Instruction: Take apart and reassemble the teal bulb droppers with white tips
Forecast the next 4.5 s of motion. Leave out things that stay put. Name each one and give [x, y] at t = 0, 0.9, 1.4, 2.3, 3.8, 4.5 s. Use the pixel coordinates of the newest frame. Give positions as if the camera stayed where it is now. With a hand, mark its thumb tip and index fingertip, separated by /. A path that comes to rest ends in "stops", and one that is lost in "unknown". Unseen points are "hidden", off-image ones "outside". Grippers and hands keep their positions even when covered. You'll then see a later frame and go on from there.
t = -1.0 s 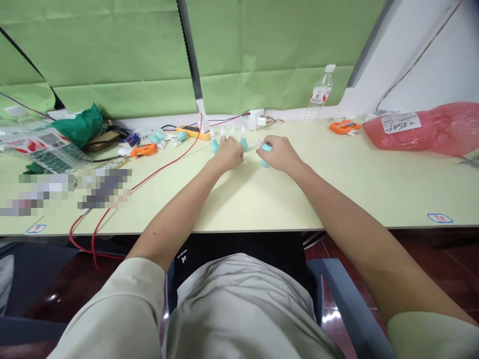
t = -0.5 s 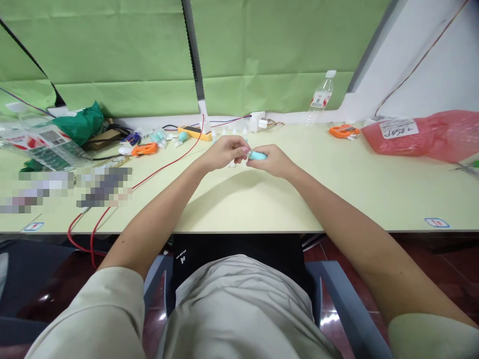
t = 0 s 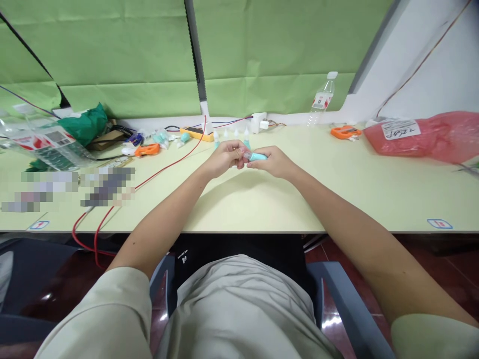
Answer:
teal dropper bulb: [258, 157] [269, 145] [268, 147] [268, 149] [282, 158] [281, 162]
translucent dropper collar: [247, 157] [221, 152] [223, 157] stops
left hand: [250, 150]/[246, 155] [223, 153]/[222, 151] [223, 159]/[226, 160] [224, 157]/[227, 160] [220, 162]/[228, 153] [221, 162]/[229, 155]
right hand: [248, 166]/[252, 166] [258, 148]/[264, 152] [258, 150]/[262, 154] [256, 153]/[263, 156] [276, 151]/[276, 153] [276, 156]/[276, 158]

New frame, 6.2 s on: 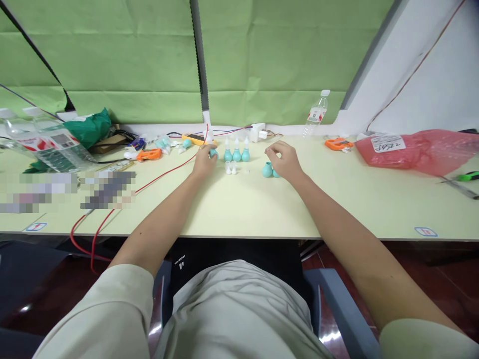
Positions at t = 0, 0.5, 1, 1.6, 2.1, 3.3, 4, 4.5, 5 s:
teal dropper bulb: [213, 153] [245, 152] [248, 165] [250, 164] [257, 164] stops
white dropper tip: [223, 143] [232, 143] [236, 154] [235, 156] [233, 154] [244, 162] stops
translucent dropper collar: hidden hidden hidden hidden [258, 153] [256, 160] [254, 165] stops
left hand: [215, 155]/[218, 147] [247, 154]/[235, 138] [243, 146]/[238, 142] [235, 151]/[235, 158] [233, 146]/[234, 156] [247, 165]/[244, 157] [250, 170]/[243, 163] stops
right hand: [268, 150]/[268, 156] [242, 151]/[242, 155] [245, 161]/[244, 161] [248, 163]/[245, 160] [256, 160]/[256, 158] [244, 167]/[246, 168] stops

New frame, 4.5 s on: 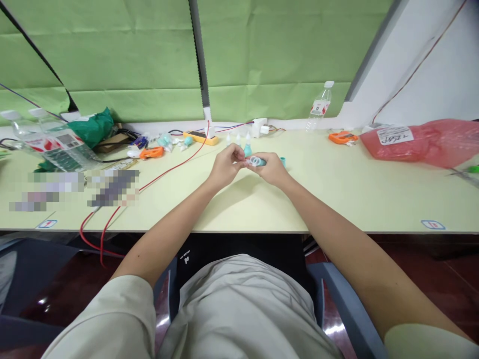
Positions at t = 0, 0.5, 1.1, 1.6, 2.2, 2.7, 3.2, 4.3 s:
teal dropper bulb: [260, 163] [260, 162] [263, 158] [276, 149] [275, 150] [273, 151] [272, 152] [263, 159]
translucent dropper collar: [255, 161] [256, 160] [260, 155] [274, 142] [273, 144] [271, 144] [270, 145] [260, 154]
left hand: [248, 166]/[242, 159] [250, 164]/[246, 157] [245, 159]/[245, 158] [244, 157]/[246, 159] [244, 165]/[250, 161] [245, 164]/[250, 162] [244, 164]/[249, 163] [252, 161]/[255, 157]
right hand: [244, 165]/[246, 165] [245, 165]/[246, 163] [251, 161]/[251, 159] [264, 149]/[264, 147] [263, 150]/[263, 148] [261, 151]/[261, 149] [260, 152]/[261, 150] [249, 164]/[254, 160]

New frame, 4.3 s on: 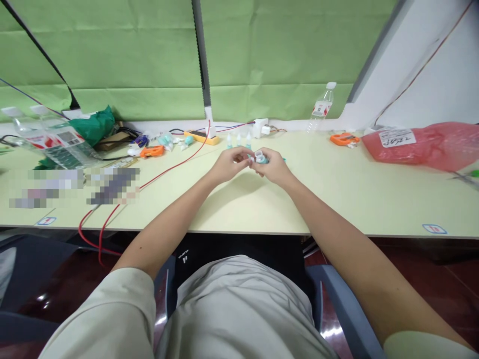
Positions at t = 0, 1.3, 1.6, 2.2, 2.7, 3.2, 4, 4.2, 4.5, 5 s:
teal dropper bulb: [263, 160] [266, 156] [265, 157] [258, 165] [257, 168] [257, 171] [249, 167] [245, 164] stops
translucent dropper collar: [260, 155] [266, 152] [265, 153] [257, 157] [253, 161] [252, 160] [252, 157] stops
left hand: [252, 161]/[255, 158] [226, 168]/[225, 168] [226, 169]/[226, 168] [243, 159]/[239, 161] [251, 162]/[248, 170] [248, 164]/[246, 170] [249, 158]/[244, 148] [251, 160]/[248, 149] [254, 159]/[251, 153] [253, 160]/[249, 154]
right hand: [249, 164]/[255, 160] [255, 162]/[255, 161] [252, 163]/[254, 162] [247, 167]/[251, 172] [247, 172]/[253, 178] [247, 174]/[250, 178] [241, 169]/[243, 166] [241, 169]/[242, 163] stops

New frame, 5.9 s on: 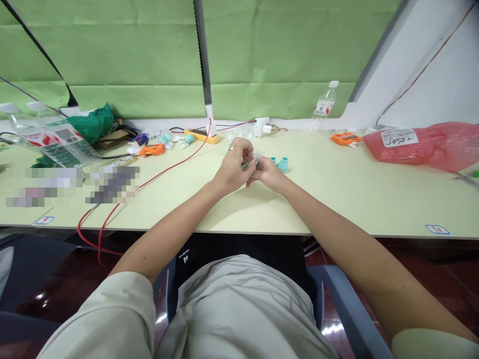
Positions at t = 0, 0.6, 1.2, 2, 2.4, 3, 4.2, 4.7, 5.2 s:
teal dropper bulb: [249, 165] [255, 171] [264, 175] [263, 172] [264, 172] [261, 170] [258, 164] [277, 150] [290, 144]
translucent dropper collar: [257, 157] [259, 156] [258, 161] [256, 159] [256, 159] [255, 157] [250, 153] [278, 135] [292, 130]
left hand: [254, 161]/[253, 153] [255, 160]/[256, 159] [262, 160]/[255, 161] [250, 162]/[252, 161] [256, 159]/[253, 159] [250, 159]/[251, 159] [249, 154]/[246, 157] [244, 162]/[246, 163] [244, 164]/[247, 168]
right hand: [241, 176]/[245, 167] [251, 174]/[249, 171] [261, 176]/[254, 180] [258, 175]/[256, 176] [258, 174]/[255, 174] [255, 173]/[254, 173] [252, 169]/[253, 168] [269, 149]/[272, 150] [282, 145]/[286, 145]

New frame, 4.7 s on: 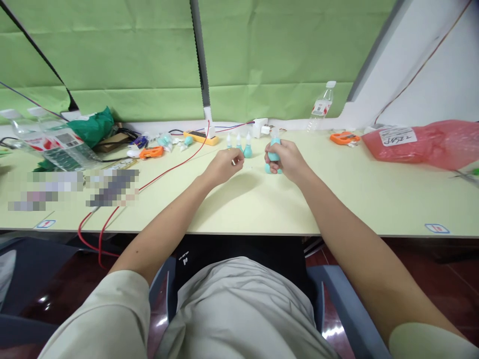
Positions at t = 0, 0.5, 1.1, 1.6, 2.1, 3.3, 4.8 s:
teal dropper bulb: [274, 151] [288, 145] [285, 150] [283, 151] [275, 159] [267, 174] [269, 164]
translucent dropper collar: [275, 136] [289, 131] [285, 135] [284, 136] [271, 148] [253, 168] [219, 163]
left hand: [242, 163]/[244, 164] [243, 164]/[246, 169] [244, 166]/[245, 169] [243, 166]/[246, 169] [249, 156]/[250, 149] [256, 161]/[250, 167] [219, 159]/[217, 162]
right hand: [266, 150]/[269, 150] [279, 146]/[283, 145] [276, 153]/[278, 153] [275, 154]/[277, 154] [268, 163]/[269, 162] [261, 164]/[260, 177] [262, 160]/[262, 166]

